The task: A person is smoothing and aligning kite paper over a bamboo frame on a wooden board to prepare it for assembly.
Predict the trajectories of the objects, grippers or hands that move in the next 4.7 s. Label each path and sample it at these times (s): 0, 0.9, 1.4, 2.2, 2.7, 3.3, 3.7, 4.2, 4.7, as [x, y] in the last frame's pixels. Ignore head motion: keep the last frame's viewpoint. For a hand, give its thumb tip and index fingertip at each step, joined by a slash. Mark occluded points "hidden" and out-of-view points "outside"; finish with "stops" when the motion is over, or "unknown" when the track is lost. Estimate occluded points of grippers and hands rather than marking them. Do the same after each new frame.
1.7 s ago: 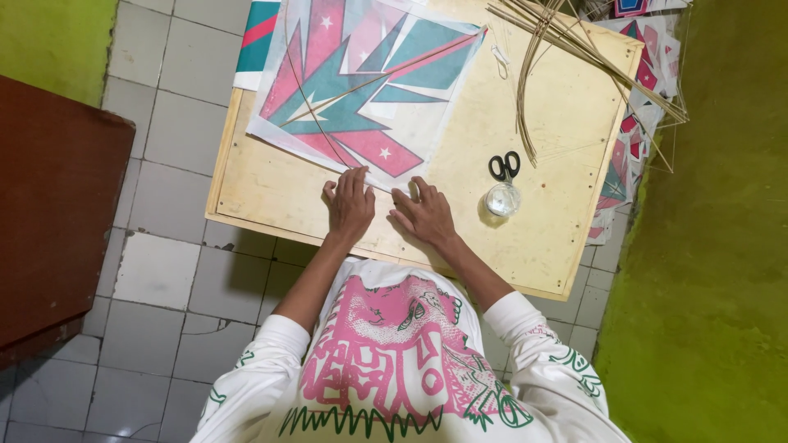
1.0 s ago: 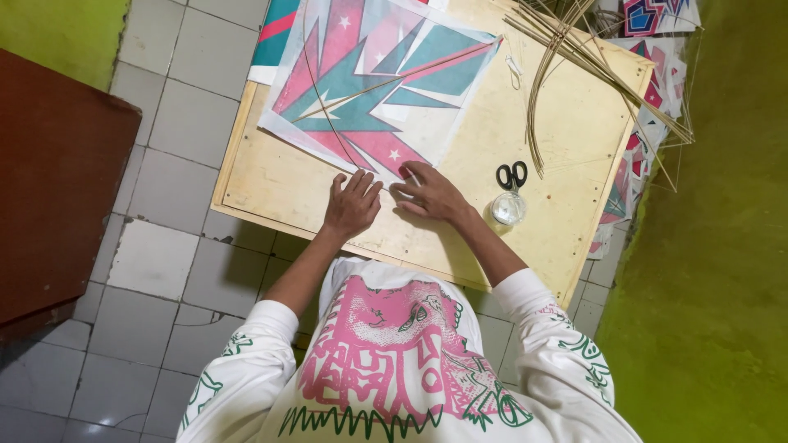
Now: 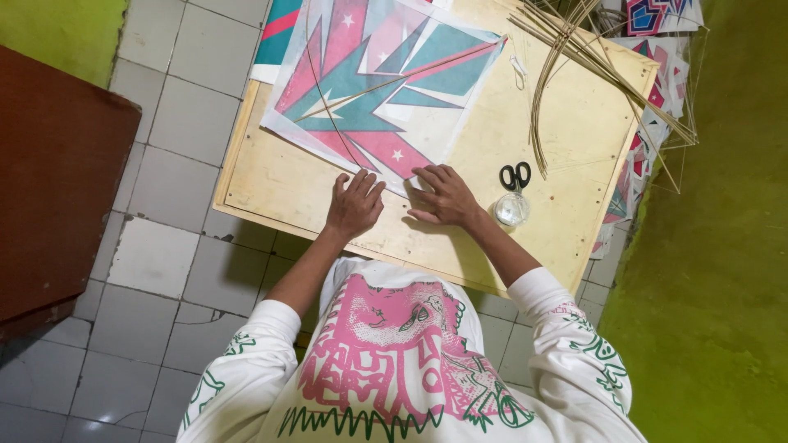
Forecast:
pink and teal paper kite with bamboo frame: [380, 86] [381, 87] [381, 85] [383, 79] [383, 79] [363, 73] [361, 70] [362, 73] [358, 79]
small clear glue cup: [510, 212] [510, 212] [510, 212] [507, 213] [479, 216] [473, 210] stops
left hand: [377, 195]/[384, 185] [377, 195]/[384, 185] [377, 195]/[384, 184] [364, 186]/[366, 172] [272, 138]/[251, 123] [263, 124]/[240, 98] [260, 124]/[241, 95] [259, 125]/[242, 93] [263, 139]/[249, 109]
right hand: [407, 214]/[408, 192] [408, 211]/[413, 193] [416, 196]/[423, 177] [487, 213]/[499, 219] [460, 217]/[489, 211] [340, 188]/[355, 167] [317, 170]/[335, 154] [337, 168]/[353, 159] [481, 205]/[465, 212]

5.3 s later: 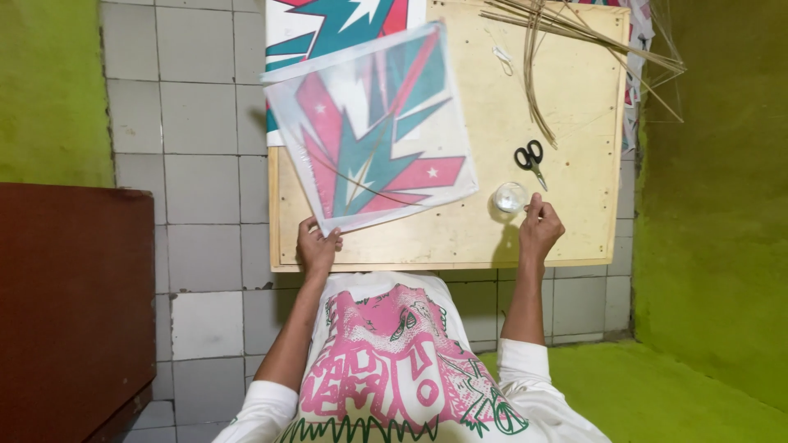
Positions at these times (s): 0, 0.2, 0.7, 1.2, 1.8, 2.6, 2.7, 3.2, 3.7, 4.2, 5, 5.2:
pink and teal paper kite with bamboo frame: [372, 129] [354, 133] [373, 138] [390, 128] stops
left hand: [337, 232]/[318, 219] [351, 242]/[327, 235] [402, 244]/[384, 236] [454, 225]/[437, 222] [439, 231]/[434, 231] [383, 230]/[383, 232] [384, 230]/[384, 232] [372, 227]/[375, 229] [311, 212]/[317, 219] [316, 203]/[304, 202] [372, 208]/[371, 204] [372, 208]/[372, 204]
right hand: [536, 196]/[527, 210] [541, 202]/[532, 205] [559, 195]/[544, 206] [546, 199]/[551, 215] [550, 194]/[541, 208] [526, 195]/[529, 200] [536, 191]/[528, 212] [505, 204]/[498, 197] [503, 202]/[489, 216] [511, 214]/[501, 233] [515, 215]/[523, 204] [504, 212]/[512, 205]

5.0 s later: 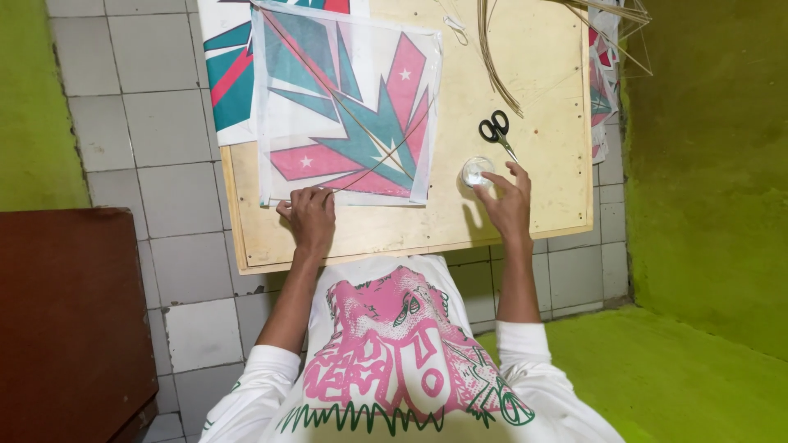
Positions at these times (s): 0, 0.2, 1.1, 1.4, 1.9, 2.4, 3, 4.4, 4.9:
pink and teal paper kite with bamboo frame: [348, 113] [347, 112] [336, 125] stops
small clear glue cup: [477, 174] [478, 174] [481, 171] [492, 167] stops
left hand: [332, 198]/[330, 194] [332, 197]/[331, 193] [371, 212]/[370, 205] [375, 203]/[372, 199] [426, 165]/[442, 149] [423, 170]/[441, 156] stops
right hand: [477, 188]/[484, 176] [467, 186]/[475, 179] [474, 184]/[481, 183] [484, 182]/[490, 180] [485, 183]/[494, 179] [442, 179]/[452, 158] [431, 175]/[450, 157] [433, 170]/[453, 156] [435, 169]/[455, 153]

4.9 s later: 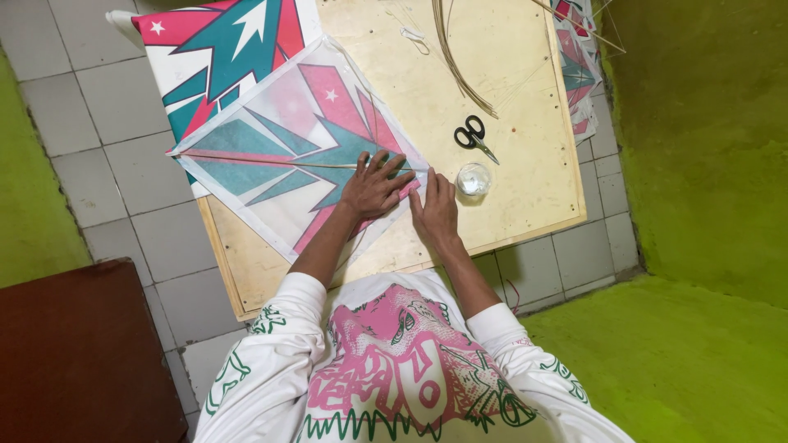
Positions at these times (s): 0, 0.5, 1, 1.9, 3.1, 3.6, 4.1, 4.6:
pink and teal paper kite with bamboo frame: [304, 160] [303, 160] [305, 159] [310, 160] [304, 165] [304, 162] [317, 137] [318, 136]
left hand: [397, 191]/[417, 174] [396, 190]/[416, 173] [395, 190]/[416, 172] [388, 178]/[403, 165] [345, 222]/[351, 210] [311, 274]/[293, 268] [346, 247]/[325, 239] [352, 253]/[347, 250]
right hand: [412, 190]/[431, 170] [408, 197]/[419, 183] [408, 199]/[414, 189] [463, 188]/[474, 188] [391, 239]/[397, 222] [398, 227]/[404, 213] [390, 238]/[395, 219] [379, 249]/[367, 233]

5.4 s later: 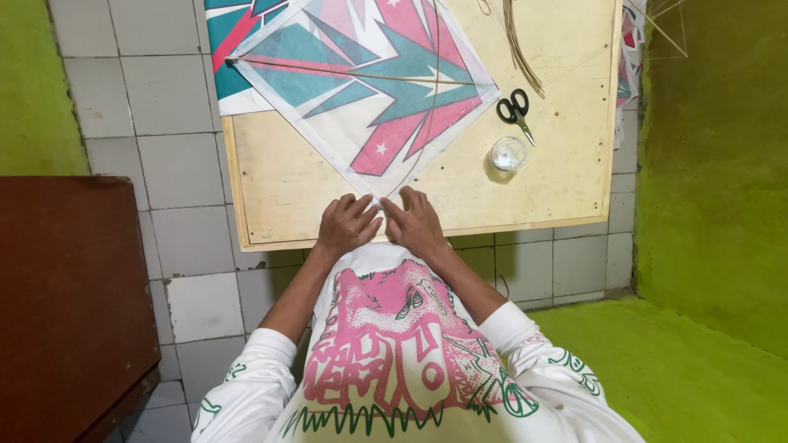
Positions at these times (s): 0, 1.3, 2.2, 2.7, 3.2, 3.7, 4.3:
right hand: [390, 216]/[383, 202] [493, 168]/[506, 168] [412, 182]/[423, 162] [411, 184]/[418, 169] [424, 169]/[431, 154] [435, 158]/[439, 143] [459, 138]/[479, 117]

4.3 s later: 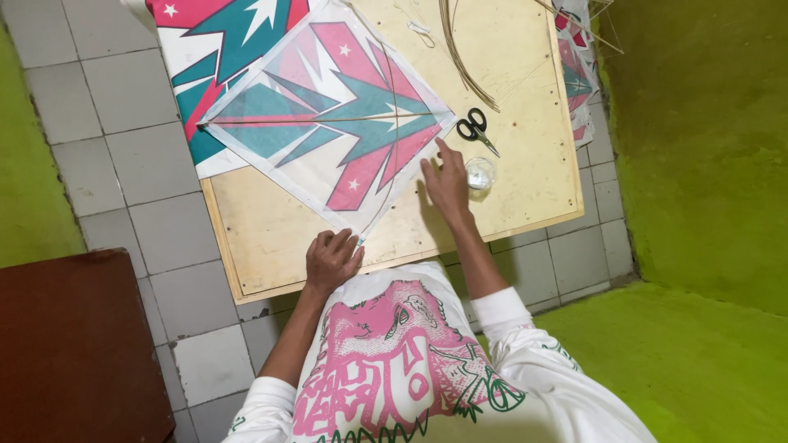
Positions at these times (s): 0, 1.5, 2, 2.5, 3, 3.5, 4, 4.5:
pink and teal paper kite with bamboo frame: [332, 122] [287, 152] [280, 159] [277, 165] [282, 160] stops
left hand: [363, 248]/[358, 239] [256, 261]/[242, 258] [243, 260]/[229, 257] [299, 248]/[299, 244] [359, 226]/[354, 226] [350, 219]/[345, 219] [396, 236]/[399, 214] [399, 242]/[392, 211]
right hand: [423, 162]/[438, 139] [425, 213]/[429, 185] [396, 203]/[382, 188] [396, 207]/[386, 196] [391, 208]/[385, 190] [389, 201]/[386, 181] [389, 197]/[390, 177] [391, 200]/[399, 177]

